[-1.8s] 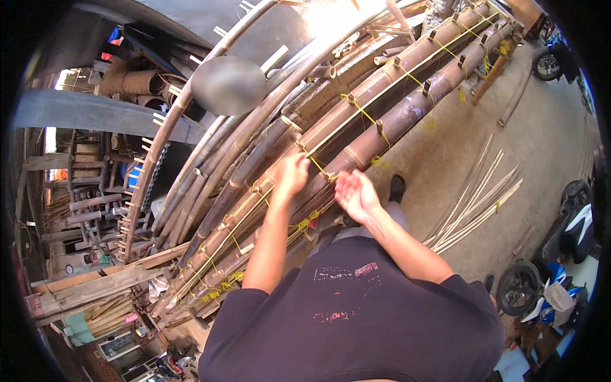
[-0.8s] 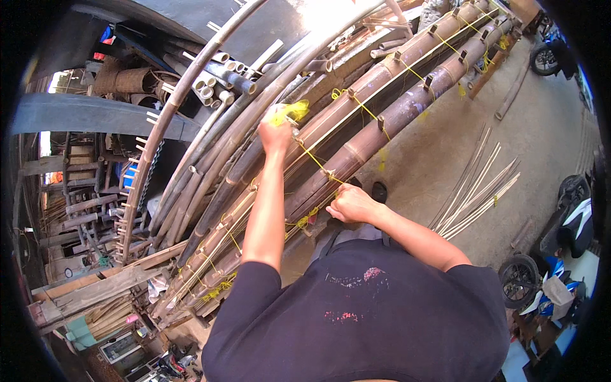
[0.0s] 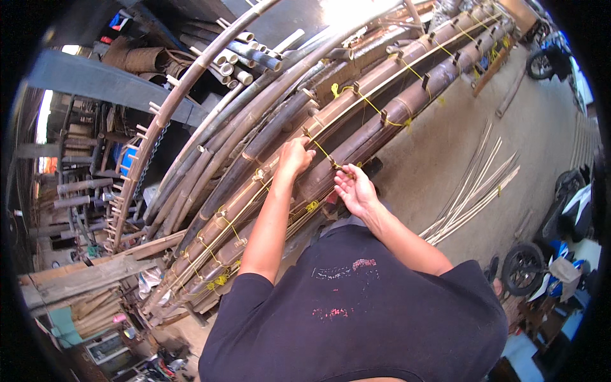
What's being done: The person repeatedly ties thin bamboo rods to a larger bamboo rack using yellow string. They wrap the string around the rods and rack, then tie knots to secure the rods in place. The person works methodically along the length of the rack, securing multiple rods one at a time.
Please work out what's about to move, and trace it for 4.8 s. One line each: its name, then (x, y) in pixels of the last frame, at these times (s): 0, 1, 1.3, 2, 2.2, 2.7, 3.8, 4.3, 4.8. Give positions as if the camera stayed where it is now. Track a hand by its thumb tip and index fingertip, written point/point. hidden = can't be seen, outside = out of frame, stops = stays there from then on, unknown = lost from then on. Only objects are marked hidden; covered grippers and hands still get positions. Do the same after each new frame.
yellow string with bundled ends: (323, 153) (310, 152) (322, 150) (320, 149) (315, 144) (309, 141) (319, 141) (257, 166) (327, 150)
left hand: (314, 153)/(309, 140) (314, 155)/(310, 150) (320, 152)/(314, 146) (318, 152)/(316, 150) (316, 153)/(317, 150) (314, 152)/(315, 150) (314, 150)/(309, 147) (307, 153)/(303, 142) (310, 146)/(309, 148)
right hand: (351, 164)/(344, 168) (288, 106)/(303, 125) (324, 193)/(343, 198) (303, 103)/(307, 119) (285, 91)/(293, 105) (252, 98)/(268, 110) (333, 142)/(334, 157) (242, 166)/(238, 153) (335, 208)/(346, 207)

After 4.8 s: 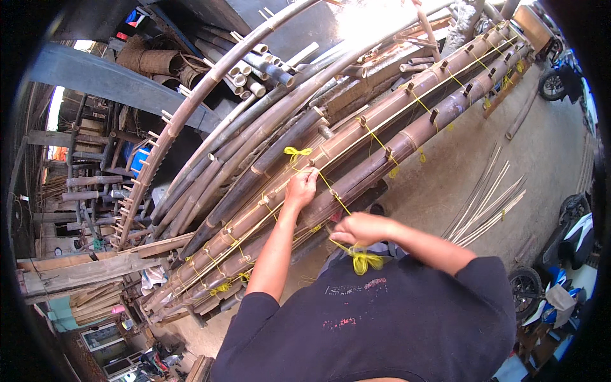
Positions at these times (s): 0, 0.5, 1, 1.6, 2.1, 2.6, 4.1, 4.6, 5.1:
yellow string with bundled ends: hidden hidden (310, 229) (279, 228) (276, 211) stops
yellow string with bundled ends: hidden hidden (233, 247) (233, 247) (227, 248) (221, 249) (237, 244) stops
yellow string with bundled ends: hidden hidden hidden hidden hidden (207, 265) (197, 254) (238, 253) (242, 233)
left hand: (315, 173)/(315, 175) (301, 131)/(302, 132) (283, 207)/(276, 200) (271, 207)/(274, 206) (258, 165)/(259, 164) (249, 236)/(244, 227) (223, 255)/(220, 249) (217, 253)/(221, 253) (199, 228)/(201, 224)
right hand: (333, 239)/(344, 237) (337, 231)/(346, 231) (294, 213)/(286, 217) (288, 263)/(299, 259) (298, 256)/(304, 256) (225, 247)/(220, 244) (188, 271)/(192, 275) (226, 294)/(235, 291) (254, 270)/(246, 268)

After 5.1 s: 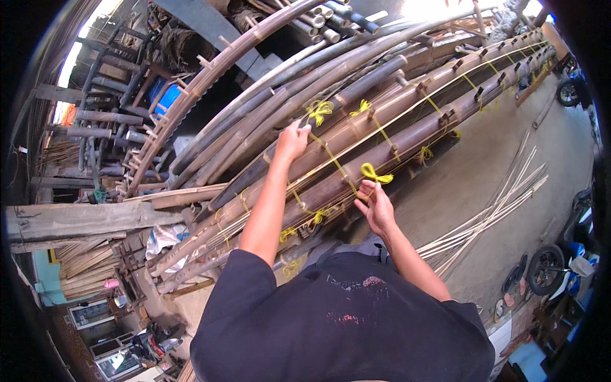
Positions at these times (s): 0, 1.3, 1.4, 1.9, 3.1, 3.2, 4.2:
yellow string with bundled ends: (332, 158) (300, 186) stops
yellow string with bundled ends: (300, 202) (295, 192) (295, 185) (261, 183) (264, 229) (258, 217) (269, 208)
left hand: (300, 128)/(298, 128) (275, 147)/(275, 149) (271, 148)/(273, 149) (267, 220)/(264, 209) (247, 198)/(255, 199) (239, 167)/(248, 168) (235, 229)/(238, 223)
right hand: (379, 183)/(365, 182) (303, 239)/(316, 241) (303, 237)/(308, 236) (248, 213)/(242, 219) (265, 263)/(277, 266) (267, 262)/(277, 265) (177, 235)/(184, 236)

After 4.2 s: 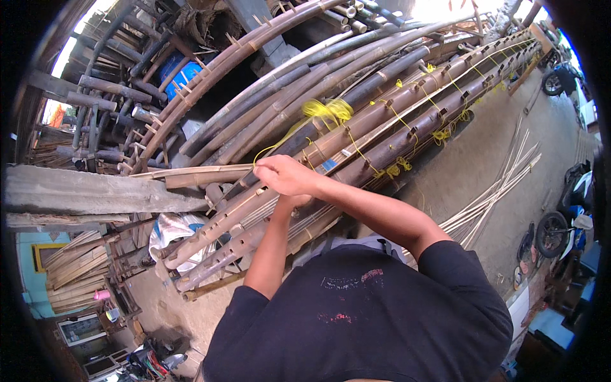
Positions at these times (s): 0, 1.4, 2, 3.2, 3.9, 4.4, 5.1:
yellow string with bundled ends: (358, 150) (355, 155) (406, 114) hidden hidden hidden hidden
yellow string with bundled ends: (320, 115) (313, 181) (347, 150) (369, 156) (348, 132) (352, 134) (350, 152)
left hand: (312, 179)/(314, 173) (281, 123)/(274, 127) (354, 162)/(351, 159) (364, 154)/(363, 153) (359, 156)/(358, 153) (358, 159)/(357, 157) (350, 159)/(349, 156)
right hand: (257, 171)/(260, 178) (368, 177)/(375, 174) (350, 114)/(359, 133) (365, 129)/(351, 121) (324, 104)/(330, 112) (318, 101)/(326, 106) (331, 113)/(334, 114)

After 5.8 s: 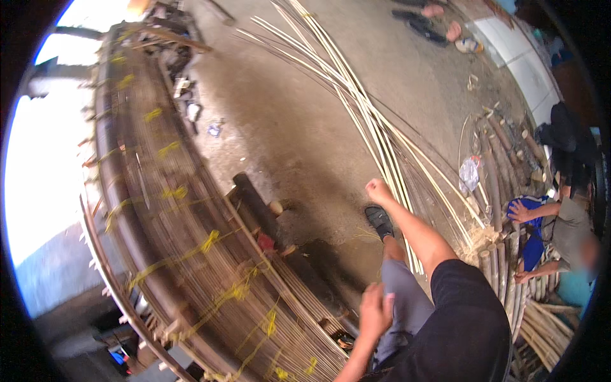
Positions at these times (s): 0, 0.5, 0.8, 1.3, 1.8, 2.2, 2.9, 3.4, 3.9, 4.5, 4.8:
thin dark bamboo rod: hidden (389, 156) (397, 153) (276, 48) (105, 283) (170, 284) (59, 104) (93, 72) (73, 69) (82, 65) (76, 64)
left hand: (391, 296)/(383, 285) (415, 266)/(409, 258) (420, 267)/(415, 259) (317, 242)/(309, 232) (206, 361)/(208, 353) outside (87, 89)/(86, 98) (113, 60)/(118, 66) (81, 80)/(83, 79) unknown
right hand: (367, 187)/(367, 189) (387, 161)/(389, 161) (396, 157)/(399, 157) (294, 67)/(293, 72) (134, 303)/(143, 306) (173, 312)/(186, 314) (131, 57)/(134, 63) (130, 31)/(133, 34) (106, 56)/(104, 58) (112, 59)/(108, 61) (110, 50)/(103, 57)

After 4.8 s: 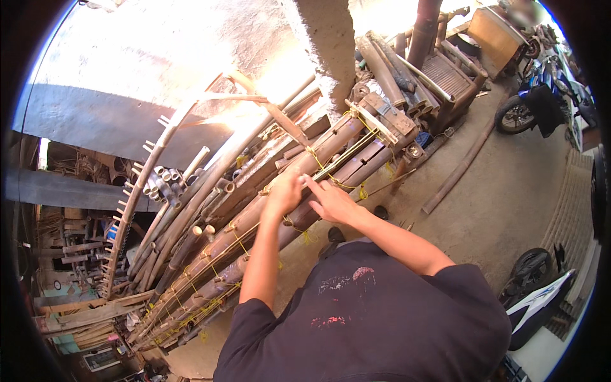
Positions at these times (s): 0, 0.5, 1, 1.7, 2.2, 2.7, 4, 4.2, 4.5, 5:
thin dark bamboo rod: (243, 239) (251, 232) (248, 237) (221, 257) stops
yellow string with bundled ends: (320, 164) (328, 169) (286, 171) (332, 166) (325, 169) stops
yellow string with bundled ends: hidden (370, 128) (370, 128) (370, 128) (370, 128) (411, 131) (373, 134) stops
yellow string with bundled ends: (282, 210) (282, 210) (282, 210) (282, 210) (282, 210) (282, 210) (282, 210) (283, 209) (244, 231) (261, 242)
left hand: (302, 178)/(297, 169) (317, 180)/(316, 177) (326, 177)/(324, 172) (298, 126)/(304, 126) (291, 133)/(287, 138) (368, 147)/(362, 142) (265, 158)/(263, 155) (276, 210)/(273, 208) (290, 206)/(282, 202) (279, 207)/(281, 205)
right hand: (313, 204)/(309, 178) (339, 213)/(337, 209) (293, 172)/(292, 178) (337, 219)/(351, 223) (379, 200)/(379, 204) (412, 134)/(406, 139) (338, 213)/(328, 227) (314, 218)/(303, 223) (238, 215)/(244, 221) (272, 237)/(283, 233)

